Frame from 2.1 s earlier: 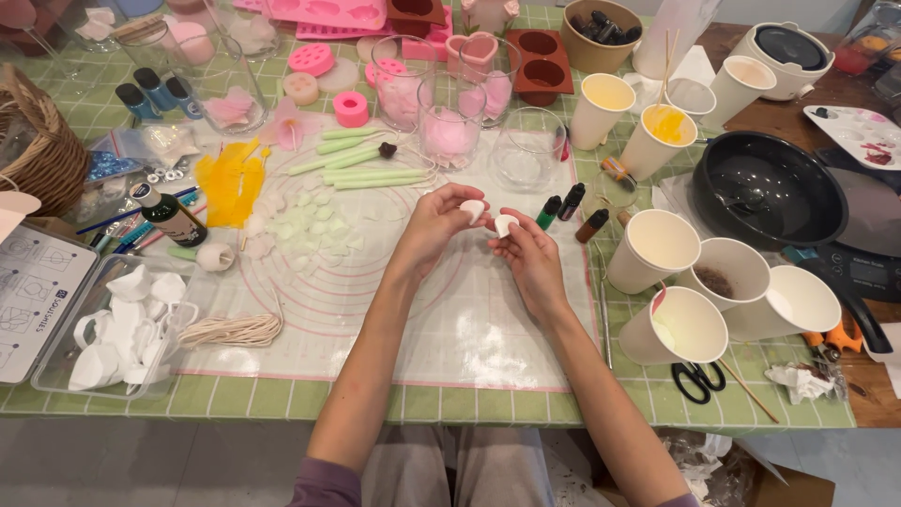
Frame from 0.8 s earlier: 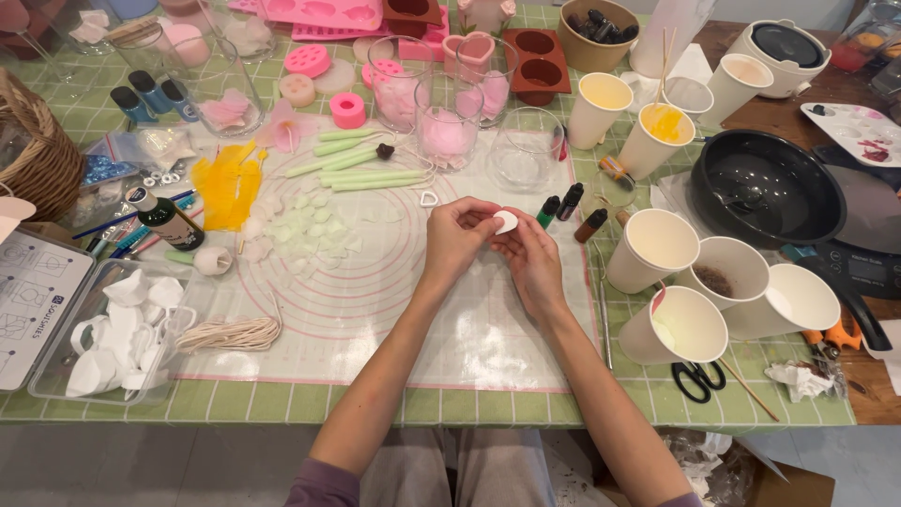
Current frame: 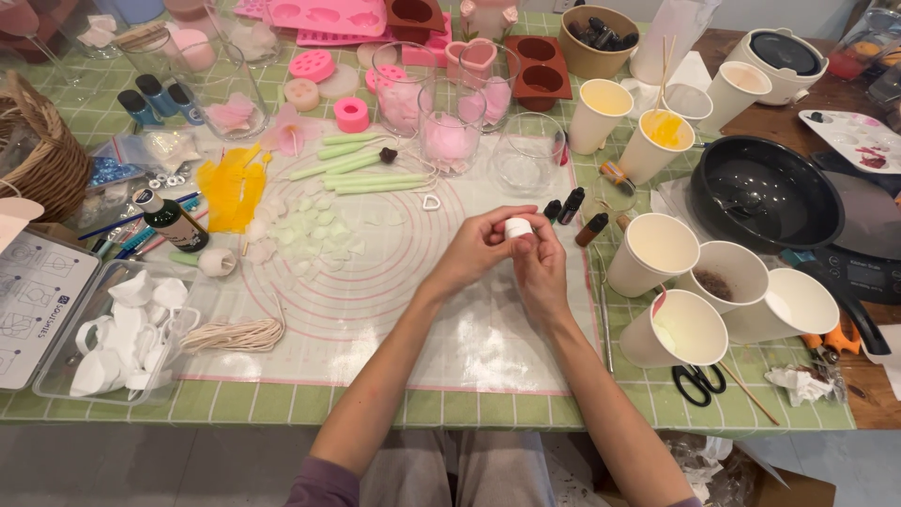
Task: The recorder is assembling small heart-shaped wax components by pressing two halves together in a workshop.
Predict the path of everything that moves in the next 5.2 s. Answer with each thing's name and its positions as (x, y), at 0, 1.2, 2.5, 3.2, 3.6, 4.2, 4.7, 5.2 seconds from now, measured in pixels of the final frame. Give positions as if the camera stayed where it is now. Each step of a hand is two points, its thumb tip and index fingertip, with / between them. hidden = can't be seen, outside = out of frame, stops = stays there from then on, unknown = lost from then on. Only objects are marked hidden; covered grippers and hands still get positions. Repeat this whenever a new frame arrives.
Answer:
white petal press mold, top half: (517, 224) (522, 215) (514, 225) (517, 222) (517, 223) (514, 216) (494, 204) (471, 192)
left hand: (530, 245)/(532, 206) (527, 243)/(527, 196) (520, 228)/(520, 223) (521, 228)/(522, 221) (520, 228)/(517, 224) (508, 218)/(517, 221) (504, 210)/(483, 211) (474, 197)/(474, 183)
right hand: (523, 239)/(513, 220) (542, 230)/(524, 204) (541, 220)/(505, 209) (530, 227)/(507, 210) (533, 224)/(509, 213) (523, 221)/(508, 199) (507, 227)/(505, 200) (526, 223)/(508, 206)

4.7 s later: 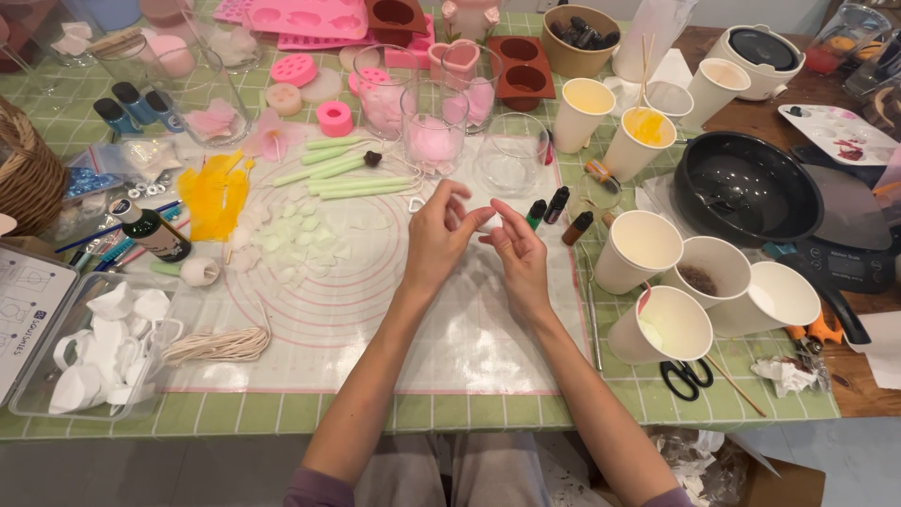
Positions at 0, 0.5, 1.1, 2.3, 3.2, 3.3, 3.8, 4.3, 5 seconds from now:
white petal press mold, top half: (481, 205) (458, 193) (463, 226) hidden hidden hidden hidden hidden hidden
white petal press mold, bottom half: (494, 221) (498, 222) (500, 227) (489, 223) (485, 232) (485, 233) (481, 235) (487, 232) (479, 237)
left hand: (491, 210)/(471, 212) (461, 198)/(461, 184) (488, 223)/(486, 214) (348, 259)/(345, 255) (416, 252)/(418, 246) (497, 256)/(495, 243) (602, 309)/(582, 289) (407, 299)/(409, 287) (423, 306)/(414, 302)
right hand: (494, 227)/(492, 200) (514, 223)/(496, 206) (512, 226)/(497, 213) (505, 222)/(486, 207) (503, 231)/(482, 217) (489, 248)/(480, 218) (499, 233)/(478, 221) (503, 231)/(480, 218) (496, 238)/(473, 227)

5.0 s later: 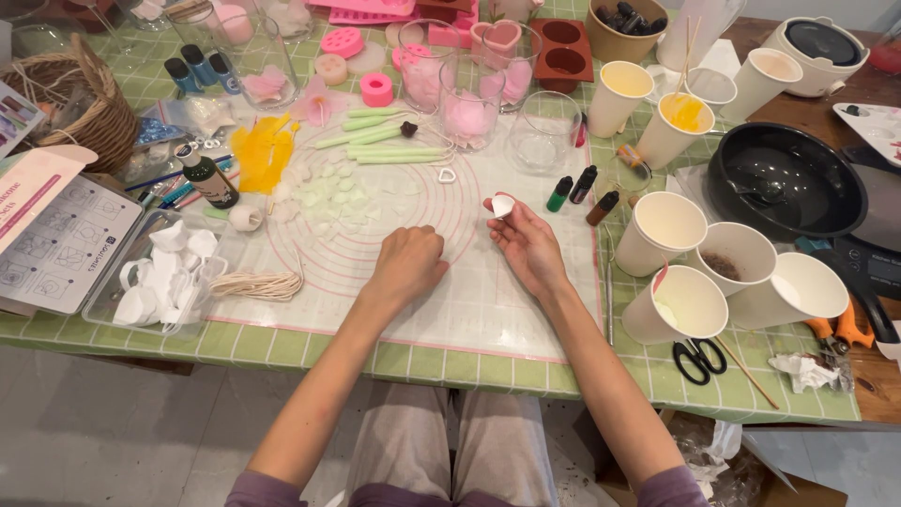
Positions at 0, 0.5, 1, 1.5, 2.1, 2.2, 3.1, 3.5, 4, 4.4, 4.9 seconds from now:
left hand: (443, 266)/(434, 261) (443, 266)/(434, 265) (435, 261)/(431, 260) (433, 266)/(430, 265) (434, 266)/(432, 262) (435, 267)/(432, 261) (426, 264)/(432, 262) (427, 266)/(424, 266) (428, 267)/(425, 268) (430, 262)/(426, 261) (418, 261)/(417, 245)

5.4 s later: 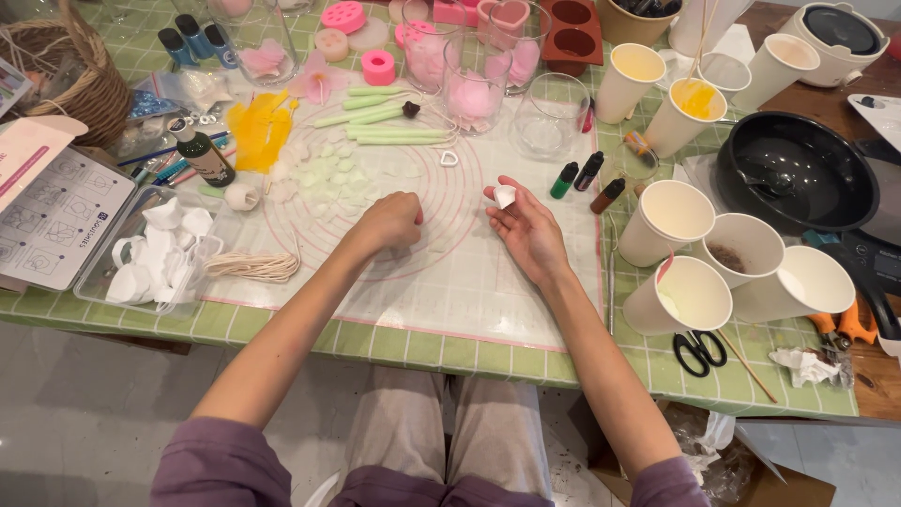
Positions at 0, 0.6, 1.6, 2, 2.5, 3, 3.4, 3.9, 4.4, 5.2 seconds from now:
white petal press mold, top half: hidden hidden hidden (411, 195) (466, 185) (482, 191) (483, 175) (484, 157) (509, 159) (528, 170)
white petal press mold, bottom half: (504, 194) (504, 196) (505, 195) (501, 195) (495, 197) (499, 199) (503, 197) (516, 180) (518, 179) (529, 180)
left hand: (405, 232)/(413, 224) (413, 238)/(421, 199) (415, 231)/(420, 202) (425, 208)/(421, 180) (488, 189)/(472, 156) (488, 191)/(487, 159) (487, 187)/(493, 148) (484, 168)/(487, 147) (506, 167)/(510, 150) (518, 183)/(523, 169)
right hand: (522, 192)/(501, 178) (522, 194)/(502, 179) (522, 193)/(502, 178) (519, 193)/(501, 175) (516, 194)/(493, 183) (504, 201)/(492, 184) (509, 198)/(496, 182) (532, 180)/(516, 166) (538, 180)/(522, 167) (543, 176)/(532, 159)

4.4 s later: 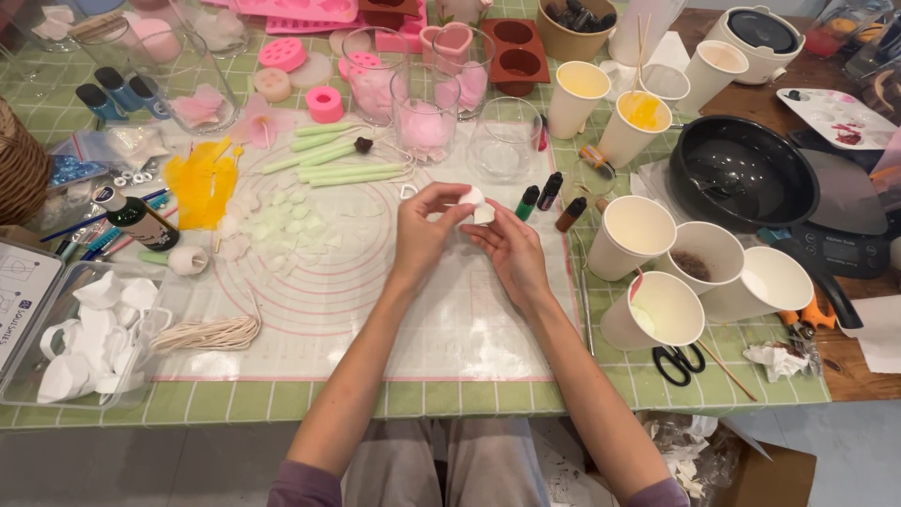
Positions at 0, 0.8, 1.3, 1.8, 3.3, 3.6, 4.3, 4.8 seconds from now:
white petal press mold, top half: (472, 199) (492, 209) (489, 213) (486, 212) (483, 211) (490, 207) (489, 213) (493, 214)
left hand: (470, 207)/(471, 190) (484, 222)/(486, 208) (498, 224)/(497, 207) (494, 215)/(490, 208) (483, 218)/(488, 212) (489, 222)/(500, 202) (487, 220)/(495, 209) (508, 228)/(504, 209)
right hand: (503, 214)/(484, 200) (507, 210)/(494, 193) (489, 221)/(481, 207) (494, 217)/(479, 204) (486, 218)/(483, 192) (496, 223)/(493, 182) (505, 211)/(487, 201) (512, 209)/(496, 193)

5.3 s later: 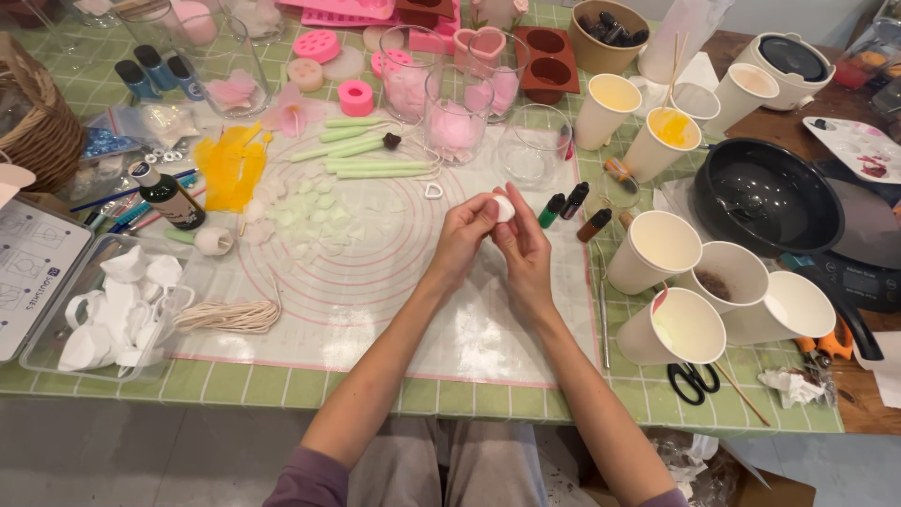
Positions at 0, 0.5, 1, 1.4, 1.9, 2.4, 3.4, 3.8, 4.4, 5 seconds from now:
white petal press mold, top half: (503, 208) (497, 213) (484, 203) (467, 215) (358, 202) (353, 213) hidden hidden hidden (457, 228)
white petal press mold, bottom half: (504, 214) (504, 218) (519, 220) (508, 224) (504, 222) (506, 222) (503, 223) (500, 225) (498, 225) (484, 238)
small pale green wax petal: hidden hidden hidden hidden (427, 289) (427, 289) hidden hidden hidden (483, 235)
left hand: (489, 199)/(507, 195) (506, 221)/(507, 196) (481, 202)/(495, 182) (503, 221)/(496, 218) (382, 211)/(376, 206) (360, 214)/(368, 203) (428, 306)/(417, 291) (423, 299)/(414, 287) (418, 285)/(408, 281) (479, 237)/(474, 236)
right hand: (498, 224)/(508, 187) (510, 223)/(508, 209) (540, 217)/(518, 214) (517, 220)/(508, 222) (517, 216)/(502, 215) (521, 217)/(505, 217) (521, 220)/(503, 214) (519, 222)/(498, 211) (520, 224)/(497, 212) (498, 233)/(475, 223)

